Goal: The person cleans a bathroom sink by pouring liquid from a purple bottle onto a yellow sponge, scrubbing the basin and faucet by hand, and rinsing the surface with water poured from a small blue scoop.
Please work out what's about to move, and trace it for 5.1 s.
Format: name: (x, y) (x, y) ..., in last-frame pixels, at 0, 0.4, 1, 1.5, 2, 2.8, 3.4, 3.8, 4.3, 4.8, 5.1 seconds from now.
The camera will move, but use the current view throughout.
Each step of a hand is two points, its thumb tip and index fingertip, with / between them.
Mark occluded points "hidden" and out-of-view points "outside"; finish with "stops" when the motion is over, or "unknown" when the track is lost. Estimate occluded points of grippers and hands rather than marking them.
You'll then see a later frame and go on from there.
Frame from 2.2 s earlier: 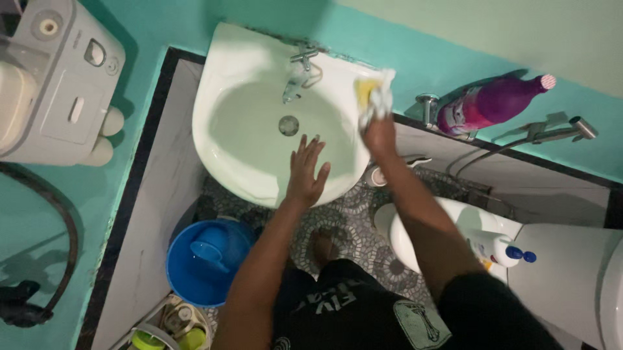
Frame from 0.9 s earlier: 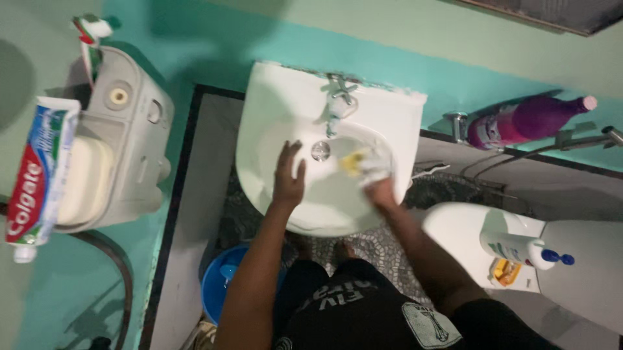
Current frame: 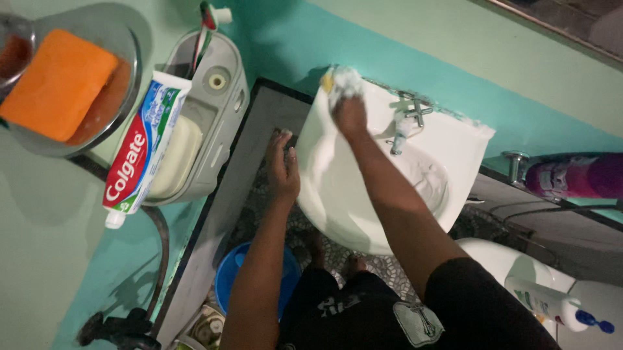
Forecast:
yellow soapy sponge: (336, 83) (302, 174) (296, 189) (312, 224) (306, 217) (382, 224) (401, 252) (342, 239) (348, 242) (388, 246) (396, 244)
left hand: (292, 150)/(290, 135) (283, 156)/(280, 143) (277, 197)/(271, 182) (294, 232)/(285, 220) (308, 270)/(299, 260) (339, 285)/(330, 274) (363, 286)/(354, 273) (376, 283)/(366, 274) (392, 276)/(380, 270) (402, 266)/(386, 261) (404, 263)/(390, 261)
right hand: (331, 106)/(337, 106) (301, 171)/(304, 165) (309, 203)/(306, 194) (324, 235)/(319, 226) (323, 235)/(319, 223) (375, 254)/(367, 243) (400, 261)/(385, 251) (364, 258)/(348, 250) (372, 255)/(356, 247) (406, 251)/(391, 246) (414, 254)/(401, 247)

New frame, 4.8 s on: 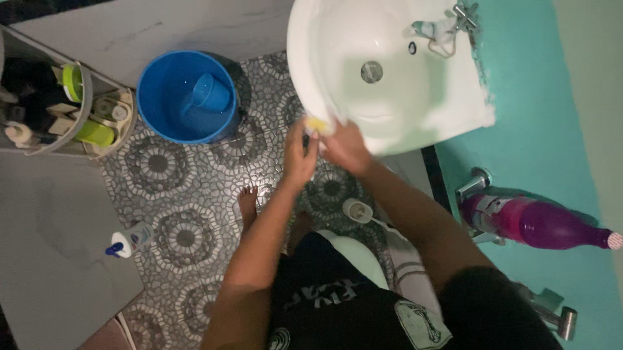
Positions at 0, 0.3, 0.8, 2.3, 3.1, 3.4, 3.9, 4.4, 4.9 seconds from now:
yellow soapy sponge: (317, 126) (325, 130) (367, 159) (427, 136) (405, 159) (399, 155) (387, 146) (371, 136) (335, 116)
left hand: (313, 132)/(306, 115) (317, 136)/(308, 122) (368, 161)/(367, 148) (398, 148)/(405, 129) (411, 145)/(417, 129) (396, 147)/(401, 132) (353, 141)/(358, 127) (321, 119)/(327, 104) (303, 75)/(298, 55)
right hand: (325, 146)/(319, 130) (328, 154)/(326, 139) (365, 185)/(367, 164) (397, 141)/(411, 141) (393, 157)/(393, 154) (396, 147)/(381, 135) (378, 148)/(368, 136) (356, 149)/(365, 141) (333, 129)/(346, 134)

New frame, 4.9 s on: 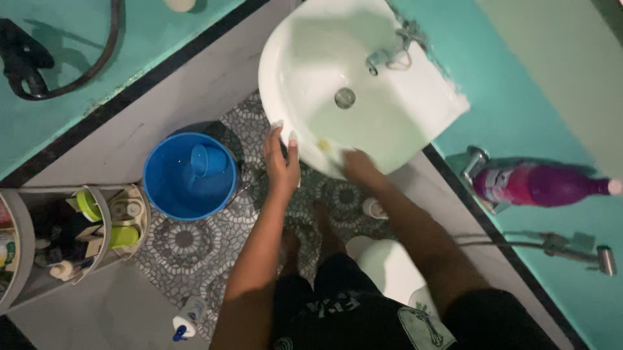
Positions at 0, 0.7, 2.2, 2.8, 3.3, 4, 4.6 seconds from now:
yellow soapy sponge: (329, 149) (294, 125) (275, 119) (261, 88) (278, 40) (283, 93) (319, 116)
left hand: (293, 141)/(283, 127) (281, 114)/(264, 103) (247, 110)/(236, 100) (246, 123)/(237, 114) (242, 123)/(234, 113) (290, 94)/(281, 82) (299, 74)/(282, 49)
right hand: (332, 161)/(344, 160) (301, 135)/(291, 117) (279, 92)/(279, 82) (274, 116)/(277, 109) (279, 75)/(283, 70) (303, 125)/(305, 121) (317, 123)/(316, 118)

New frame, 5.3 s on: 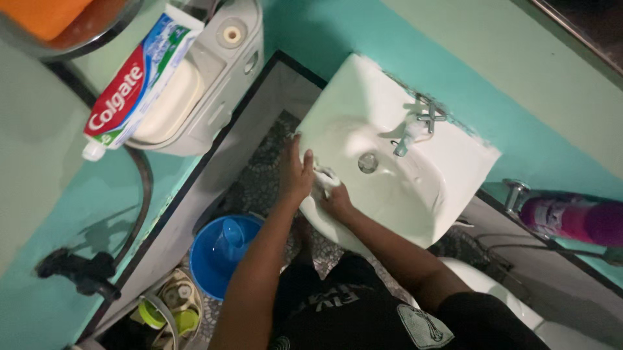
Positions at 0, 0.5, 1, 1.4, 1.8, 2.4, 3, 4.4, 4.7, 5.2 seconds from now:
yellow soapy sponge: (324, 179) (306, 150) (329, 118) (362, 105) (365, 94) (434, 143) (432, 130) (362, 225) (363, 213) (347, 176)
left hand: (311, 153)/(298, 133) (299, 144)/(287, 131) (308, 134)/(299, 119) (319, 136)/(310, 119) (338, 140)/(330, 121) (362, 151)/(356, 133) (405, 158)/(401, 136) (378, 200)/(374, 187) (355, 187)/(351, 173) (327, 172)/(327, 158)
right hand: (321, 184)/(316, 170) (320, 145)/(321, 126) (338, 132)/(343, 122) (357, 130)/(360, 113) (359, 124)/(358, 110) (422, 165)/(433, 142) (439, 163)/(441, 146) (378, 226)/(376, 223) (373, 226)/(373, 222) (346, 197)/(350, 191)

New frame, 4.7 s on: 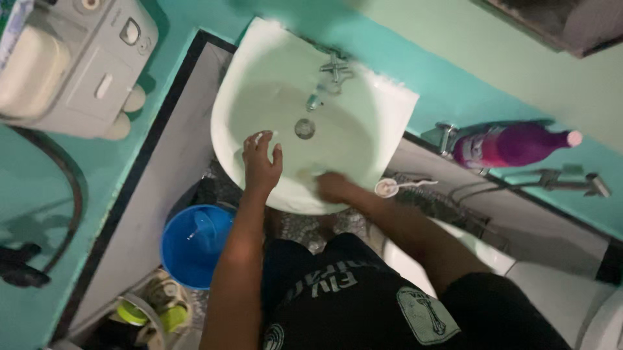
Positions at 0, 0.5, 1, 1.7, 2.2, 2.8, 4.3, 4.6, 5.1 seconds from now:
yellow soapy sponge: (310, 178) (294, 146) (299, 120) (314, 107) (311, 107) (346, 104) (391, 103) (356, 104) (310, 191)
left hand: (279, 148)/(272, 134) (254, 138)/(252, 125) (252, 134)/(251, 122) stops
right hand: (320, 189)/(321, 185) (295, 167)/(299, 161) (294, 134)/(297, 126) (322, 113)/(318, 110) (326, 118)/(319, 112) (349, 111)/(345, 109) (377, 123)/(378, 111) (360, 129)/(361, 121) (318, 200)/(319, 189)

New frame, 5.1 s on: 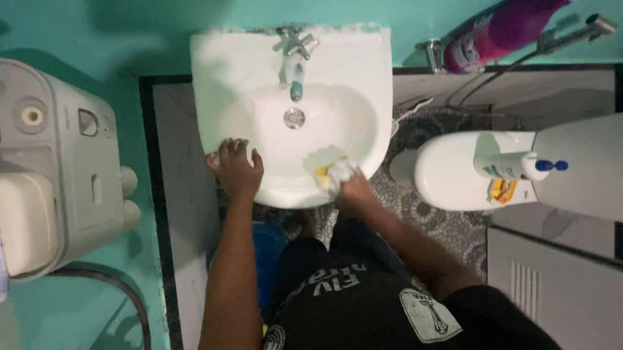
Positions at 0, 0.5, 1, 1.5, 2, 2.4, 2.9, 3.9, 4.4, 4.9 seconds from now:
yellow soapy sponge: (330, 175) (302, 182) (262, 169) (245, 162) (219, 118) (215, 120) (249, 112) (397, 77) (405, 5) outside
left hand: (253, 152)/(244, 144) (264, 154)/(258, 146) (251, 160)/(240, 149) (220, 158)/(204, 145) (203, 150)/(185, 139) (203, 142)/(186, 130) (215, 143)/(201, 133) (382, 102)/(393, 82) (394, 54)/outside (353, 41)/outside
right hand: (341, 179)/(338, 169) (316, 205)/(321, 196) (272, 197)/(276, 188) (251, 177)/(241, 162) (240, 134)/(236, 130) (233, 123)/(230, 116) (236, 180)/(226, 163) (444, 75)/(399, 63) (416, 26)/outside outside

